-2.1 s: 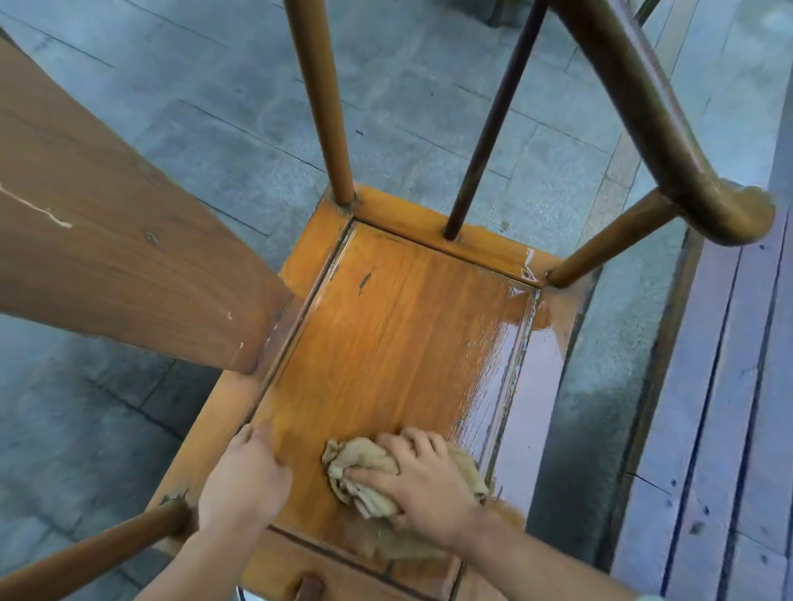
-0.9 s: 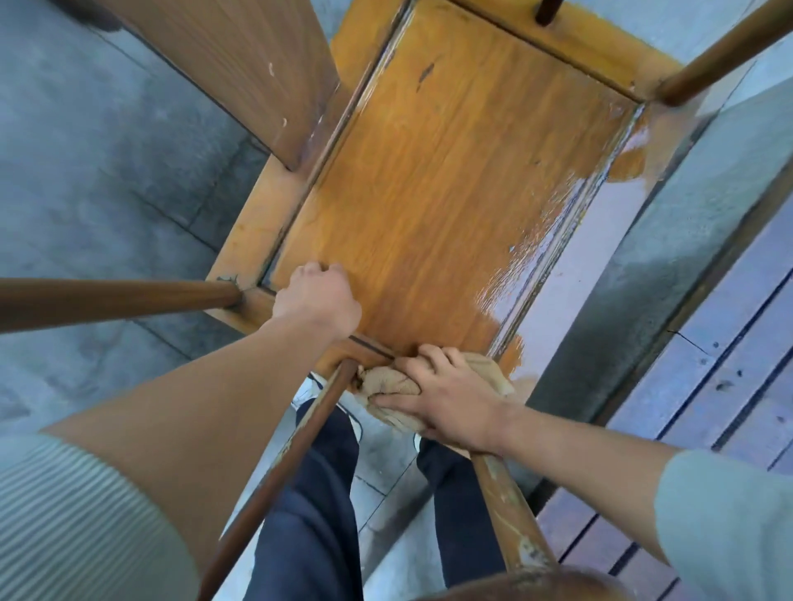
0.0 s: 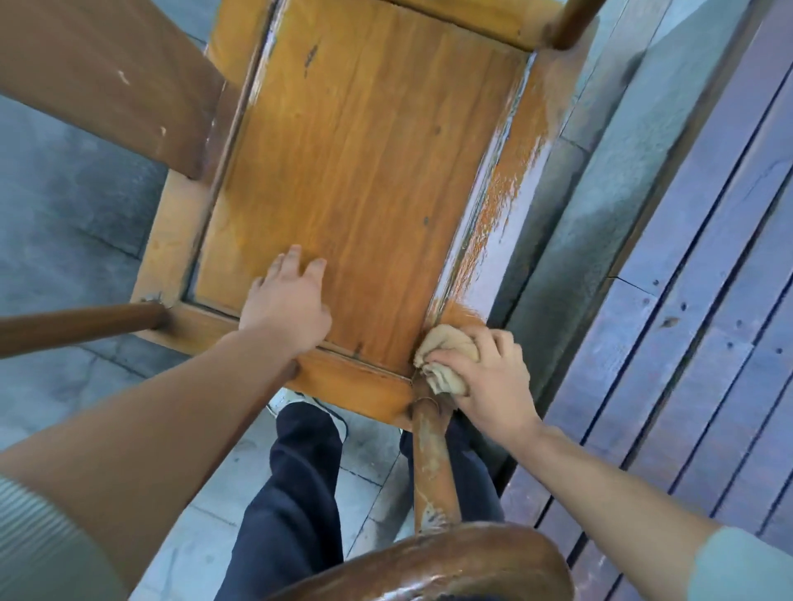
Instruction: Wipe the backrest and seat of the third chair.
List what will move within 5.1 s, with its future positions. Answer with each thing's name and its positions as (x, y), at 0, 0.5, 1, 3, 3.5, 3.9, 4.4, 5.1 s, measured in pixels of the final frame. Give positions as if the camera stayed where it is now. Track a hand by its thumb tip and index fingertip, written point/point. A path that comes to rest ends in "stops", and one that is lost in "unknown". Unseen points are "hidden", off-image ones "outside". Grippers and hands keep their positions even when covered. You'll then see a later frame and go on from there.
beige cloth: (446, 359) (462, 270) (453, 246) (267, 312) (380, 383) (437, 296) (493, 143) (457, 134)
left hand: (318, 298)/(318, 252) (302, 308)/(297, 261) (311, 245)/(295, 200) (129, 363)/(158, 370) (284, 327)/(243, 287) (348, 257)/(311, 211) (401, 122)/(364, 64) (431, 95)/(412, 61)
right hand: (439, 391)/(427, 357) (464, 266)/(445, 233) (446, 269)/(450, 223) (247, 374)/(225, 377) (366, 433)/(345, 446) (453, 310)/(413, 285) (531, 98)/(584, 81) (481, 142)/(473, 96)

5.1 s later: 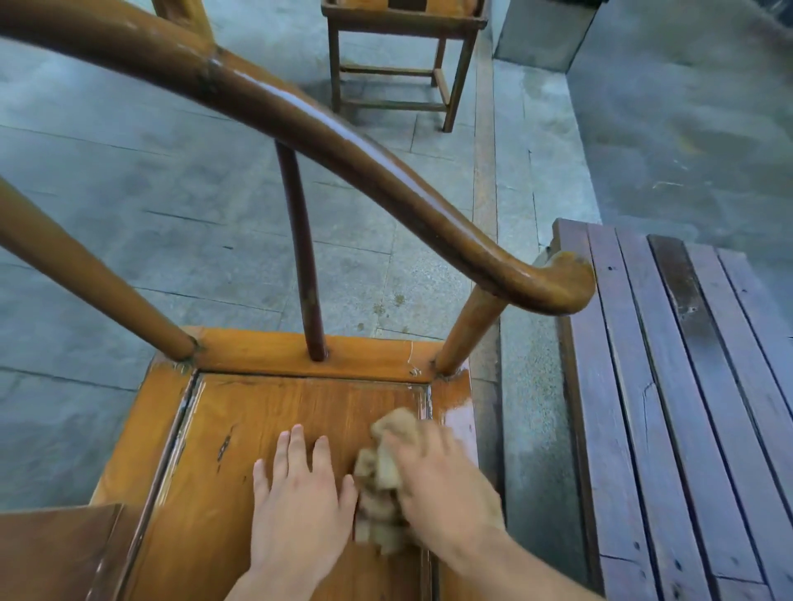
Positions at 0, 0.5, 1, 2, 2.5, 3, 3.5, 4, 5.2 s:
beige cloth: (387, 481) (374, 392) (385, 451) (260, 385) outside outside (388, 425) outside outside
left hand: (351, 466)/(326, 428) (275, 501)/(259, 464) (288, 529)/(263, 496) outside outside outside (275, 562)/(253, 501) (305, 536)/(287, 477) outside
right hand: (413, 484)/(390, 437) (381, 342)/(402, 333) (339, 477)/(415, 411) (247, 384)/(258, 340) outside outside (387, 454)/(382, 399) outside outside

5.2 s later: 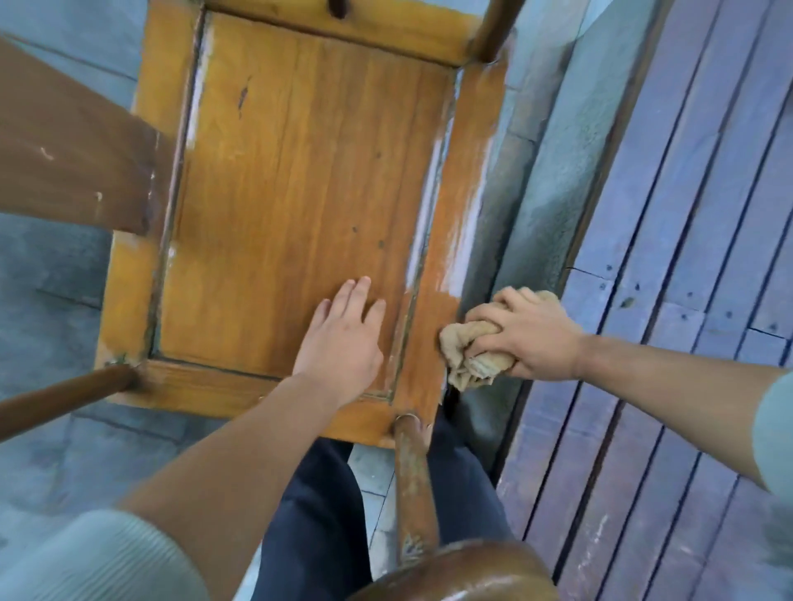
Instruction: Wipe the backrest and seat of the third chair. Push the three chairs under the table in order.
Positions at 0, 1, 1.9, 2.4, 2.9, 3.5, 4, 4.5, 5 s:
beige cloth: (477, 351) (390, 330) hidden hidden outside hidden hidden hidden hidden
left hand: (375, 335)/(379, 292) (6, 258)/outside unknown
right hand: (493, 371)/(469, 351) (332, 290)/(458, 150) unknown

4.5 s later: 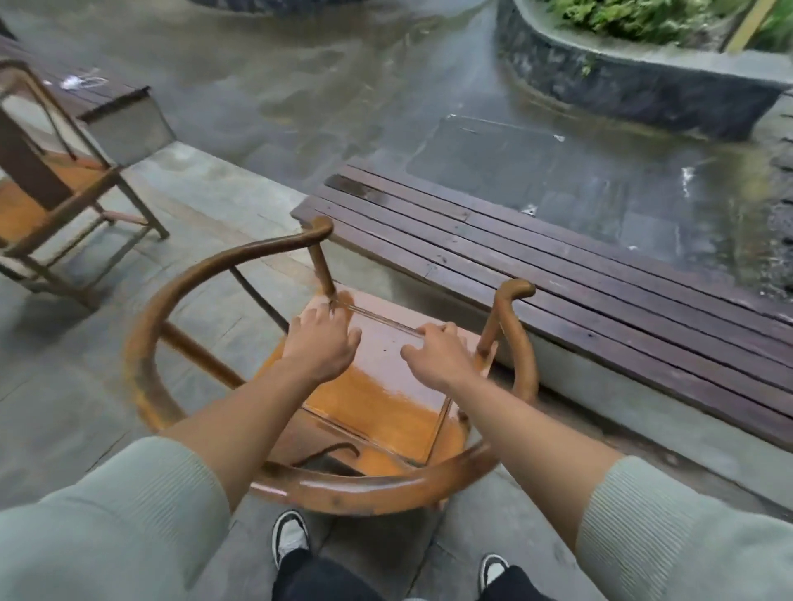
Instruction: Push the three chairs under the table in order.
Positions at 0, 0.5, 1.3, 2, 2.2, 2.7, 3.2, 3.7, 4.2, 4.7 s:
wooden horseshoe-back armchair: (372, 384) (372, 384) (355, 375) (347, 381) (346, 378) (345, 383) (277, 413) (239, 457) (298, 454) (305, 448)
left hand: (357, 326)/(340, 316) (241, 325)/(239, 327) (171, 339)/(166, 344) (177, 329)/(154, 334) (174, 344)/(149, 338) (173, 364)/(148, 361) (87, 508)/(50, 524) outside outside (412, 531)/(430, 549)
right hand: (405, 346)/(421, 329) (335, 377)/(366, 385) (400, 455)/(423, 470) (400, 451)/(408, 452) (395, 457)/(424, 452) (421, 454)/(454, 447) (382, 381)/(406, 358) (315, 329)/(311, 321) (316, 306)/(315, 296) (252, 320)/(236, 313)

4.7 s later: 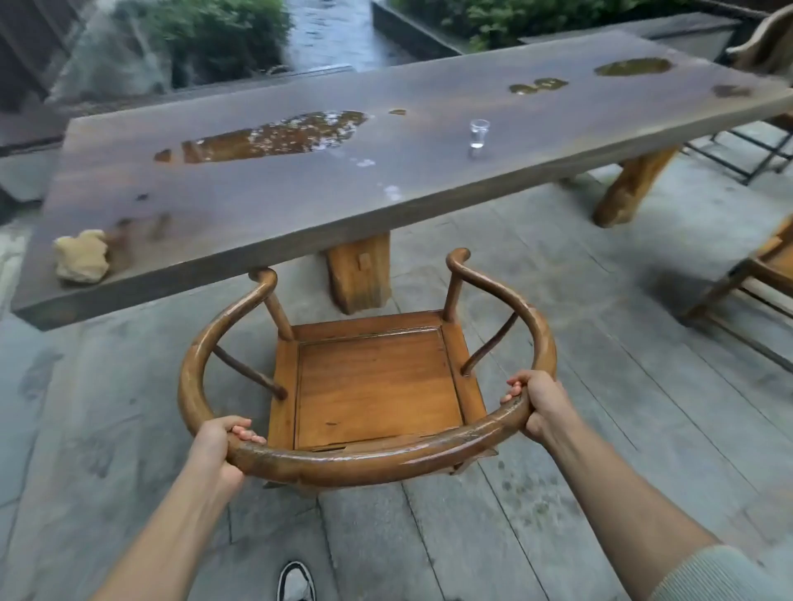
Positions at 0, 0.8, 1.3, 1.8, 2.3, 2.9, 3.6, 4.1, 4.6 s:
wooden horseshoe-back armchair: (374, 390) (366, 350) (419, 360) (277, 397) stops
wooden horseshoe-back armchair: (756, 279) (756, 279) (756, 279) (756, 279) (756, 279) outside outside outside outside
left hand: (253, 424)/(230, 425) (250, 417)/(230, 416) (280, 423)/(274, 431) (656, 231)/(635, 231) outside outside outside outside outside
right hand: (508, 386)/(524, 376) (470, 320)/(479, 310) (479, 297)/(476, 307) (713, 233)/(690, 239) outside outside outside outside outside

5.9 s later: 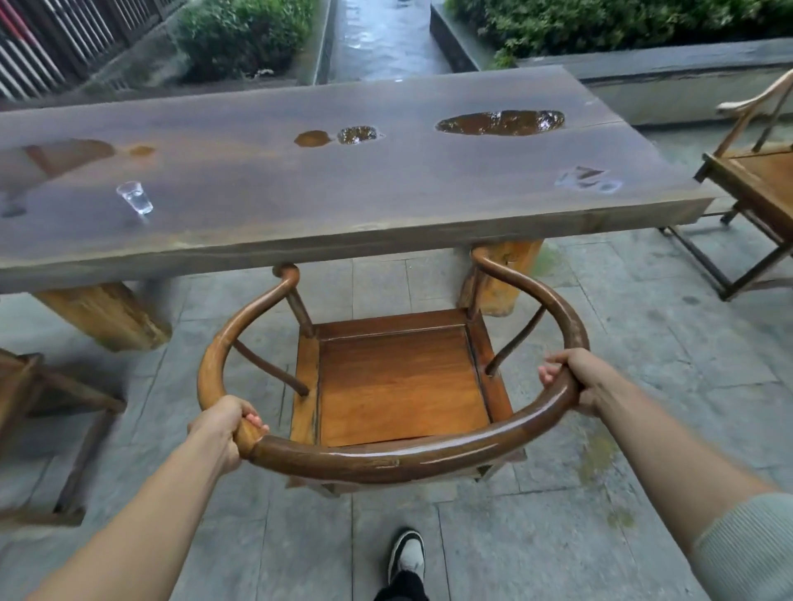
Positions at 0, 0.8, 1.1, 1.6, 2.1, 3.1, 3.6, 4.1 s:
wooden horseshoe-back armchair: (399, 387) outside stops
wooden horseshoe-back armchair: (756, 186) (756, 186) (756, 186) (756, 186) (756, 186) (778, 205) (758, 211) (765, 207)
left hand: (253, 425)/(252, 416) (691, 299)/(642, 297) outside outside outside outside outside outside
right hand: (546, 364)/(547, 364) outside outside outside outside outside outside outside

